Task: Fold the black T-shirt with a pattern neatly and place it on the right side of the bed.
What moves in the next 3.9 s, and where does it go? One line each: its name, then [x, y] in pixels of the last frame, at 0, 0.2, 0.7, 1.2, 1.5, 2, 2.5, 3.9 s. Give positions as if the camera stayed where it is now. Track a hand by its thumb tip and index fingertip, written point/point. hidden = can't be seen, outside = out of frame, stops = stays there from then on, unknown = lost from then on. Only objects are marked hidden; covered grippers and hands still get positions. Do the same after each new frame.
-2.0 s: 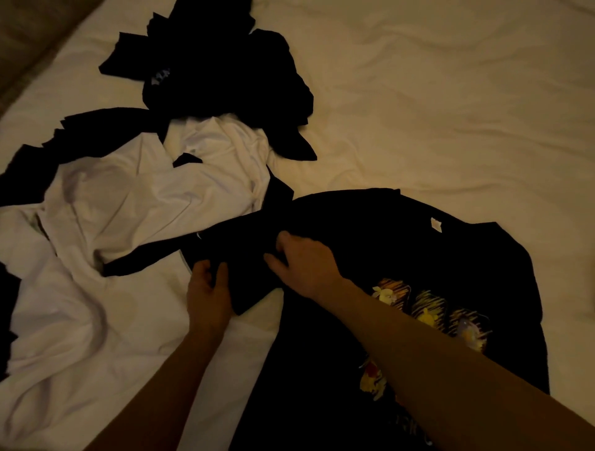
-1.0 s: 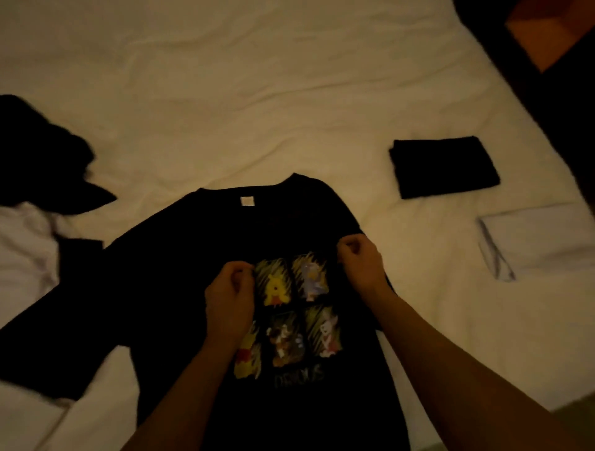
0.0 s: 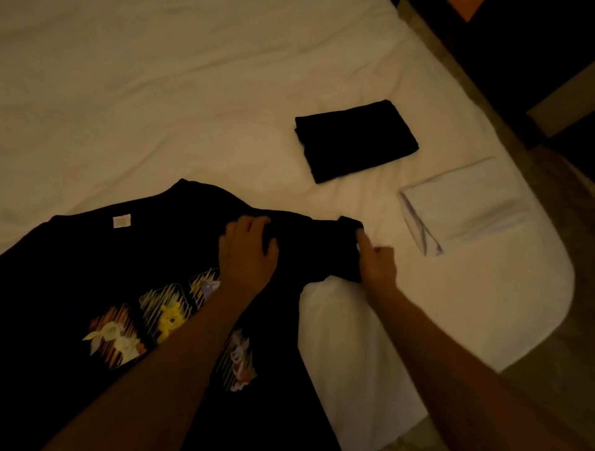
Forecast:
black T-shirt with cartoon print: [158, 358] [183, 371] [206, 353] [229, 336] [247, 350] [188, 337] [172, 402] outside
left hand: [273, 239]/[264, 223] [284, 224]/[266, 205] [339, 215]/[330, 216] [364, 199]/[364, 203] [362, 206]/[366, 205] [341, 207]/[343, 195] [245, 329]/[253, 318] outside
right hand: [358, 230]/[367, 249] [336, 254]/[336, 268] [363, 259]/[365, 258] [375, 254]/[375, 262] [376, 238]/[382, 259] [371, 264]/[386, 256] [308, 367]/[311, 366] outside

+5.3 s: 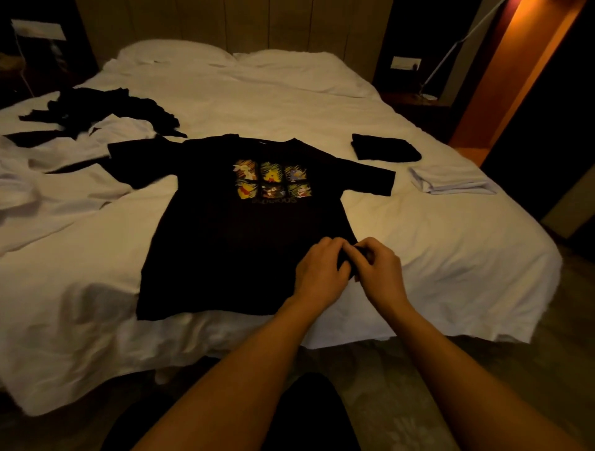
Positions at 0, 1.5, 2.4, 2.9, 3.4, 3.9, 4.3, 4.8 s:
black T-shirt with cartoon print: [260, 214] [273, 216] [272, 219] [272, 220] [272, 220] [272, 220] [272, 220] [280, 215]
left hand: [348, 255]/[348, 245] [134, 291]/[145, 283] [112, 300]/[122, 302] [134, 319]/[133, 321] [187, 247]/[195, 249] [183, 188]/[190, 187] [127, 144]/[117, 142] [115, 162]/[113, 165]
right hand: [346, 245]/[348, 254] [401, 274]/[395, 268] [410, 279]/[401, 277] [383, 287]/[378, 288] [331, 234]/[325, 236] [257, 182]/[254, 184] [177, 165]/[172, 168] [147, 178]/[143, 181]

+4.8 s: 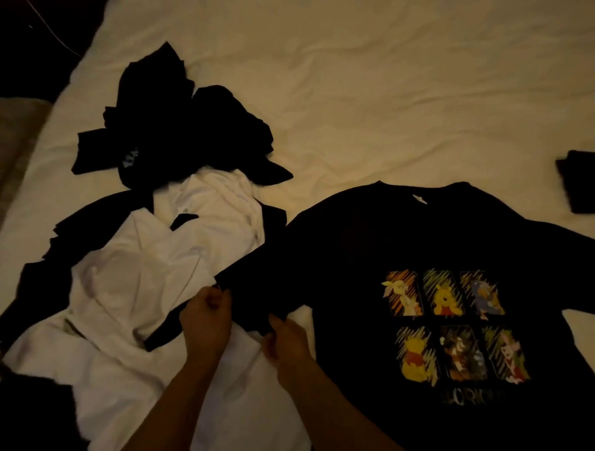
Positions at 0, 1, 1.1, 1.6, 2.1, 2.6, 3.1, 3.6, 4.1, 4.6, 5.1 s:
black T-shirt with cartoon print: [451, 358] [460, 360] [459, 362] [461, 363] [458, 362] [464, 360] [454, 361] [448, 357] [448, 357] [464, 339] [484, 339]
left hand: [224, 295]/[224, 305] [215, 254]/[217, 264] [214, 246]/[216, 259] [207, 224]/[206, 260] [211, 228]/[209, 249] [262, 199]/[262, 213] [387, 246]/[373, 239] [414, 252]/[414, 257] [572, 262]/[563, 260] outside outside
right hand: [270, 318]/[264, 319] [257, 322]/[257, 313] [258, 315]/[264, 308] [265, 297]/[254, 299] [251, 294]/[248, 295] [279, 289]/[283, 295] [394, 289]/[378, 297] [412, 308]/[406, 309] outside outside outside

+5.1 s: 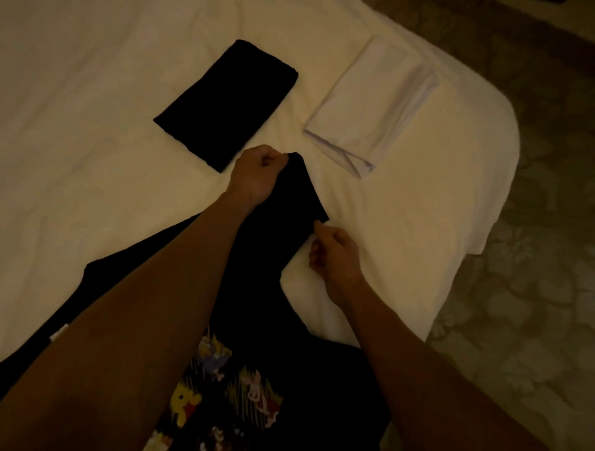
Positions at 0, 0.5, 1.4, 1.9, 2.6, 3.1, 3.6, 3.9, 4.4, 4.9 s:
black T-shirt with cartoon print: [228, 409] [211, 429] outside [241, 428] [248, 416] [240, 423] [229, 415] [208, 413] [161, 383] [156, 406]
left hand: [286, 153]/[286, 163] [257, 147]/[263, 151] [158, 216]/[164, 205] [105, 403]/[109, 382] [107, 442]/[65, 438] [130, 425]/[106, 412] [9, 386]/[9, 393] outside outside outside
right hand: [316, 225]/[317, 238] [285, 217]/[300, 211] [245, 281]/[243, 279] [216, 384]/[217, 360] [154, 352]/[164, 333] [130, 378]/[151, 359] [122, 282]/[137, 257] [111, 271]/[113, 259] [16, 214]/[21, 199] [21, 234]/[50, 218]

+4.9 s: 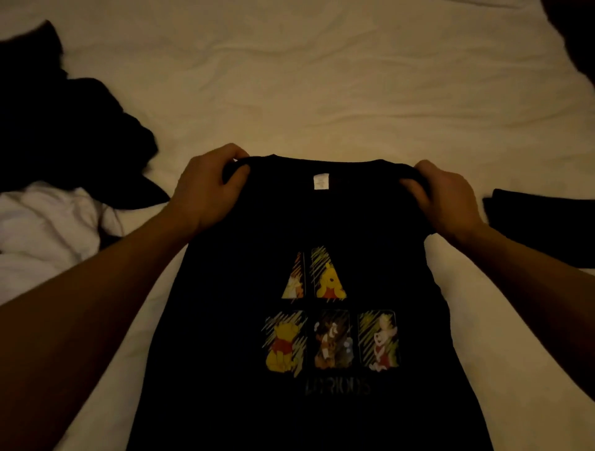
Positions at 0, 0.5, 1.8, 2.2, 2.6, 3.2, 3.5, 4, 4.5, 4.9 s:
black T-shirt with cartoon print: [321, 358] [320, 418] [313, 397] [313, 390] [317, 391] [314, 384] [314, 382] [312, 385] [316, 367] [317, 346]
left hand: [244, 163]/[249, 162] [231, 380]/[236, 374] [181, 257]/[181, 265] [193, 244]/[190, 245] [209, 246]/[192, 229] [207, 261]/[198, 252] [200, 254]/[203, 253] [199, 248]/[199, 246] [198, 218]/[197, 213] [218, 203]/[215, 203]
right hand: [402, 178]/[413, 183] [403, 345]/[403, 324] [431, 260]/[434, 271] [436, 257]/[435, 265] [415, 251]/[430, 238] [412, 262]/[423, 252] [420, 260]/[419, 260] [426, 254]/[429, 256] [439, 239]/[445, 235] [427, 243]/[431, 245]

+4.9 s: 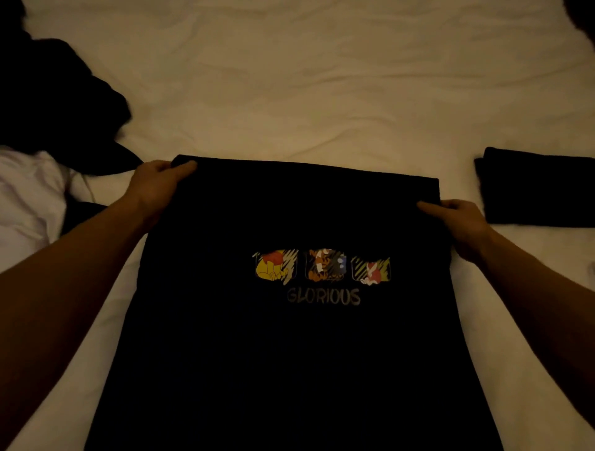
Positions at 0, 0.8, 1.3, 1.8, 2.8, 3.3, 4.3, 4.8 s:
black T-shirt with cartoon print: [302, 312] [305, 357] [298, 390] [299, 386] [298, 394] [295, 387] [294, 368] [295, 367]
left hand: [194, 165]/[193, 167] [129, 230]/[142, 211] [146, 353]/[158, 326] [168, 252]/[143, 239] [268, 292]/[266, 252] [190, 280]/[179, 256] [171, 244]/[164, 240] [267, 270]/[267, 245]
right hand: [416, 204]/[420, 208] [469, 245]/[476, 231] [471, 347]/[451, 322] [434, 269]/[437, 274] [340, 294]/[342, 267] [411, 288]/[421, 269] [416, 261]/[428, 254] [331, 267]/[340, 252]

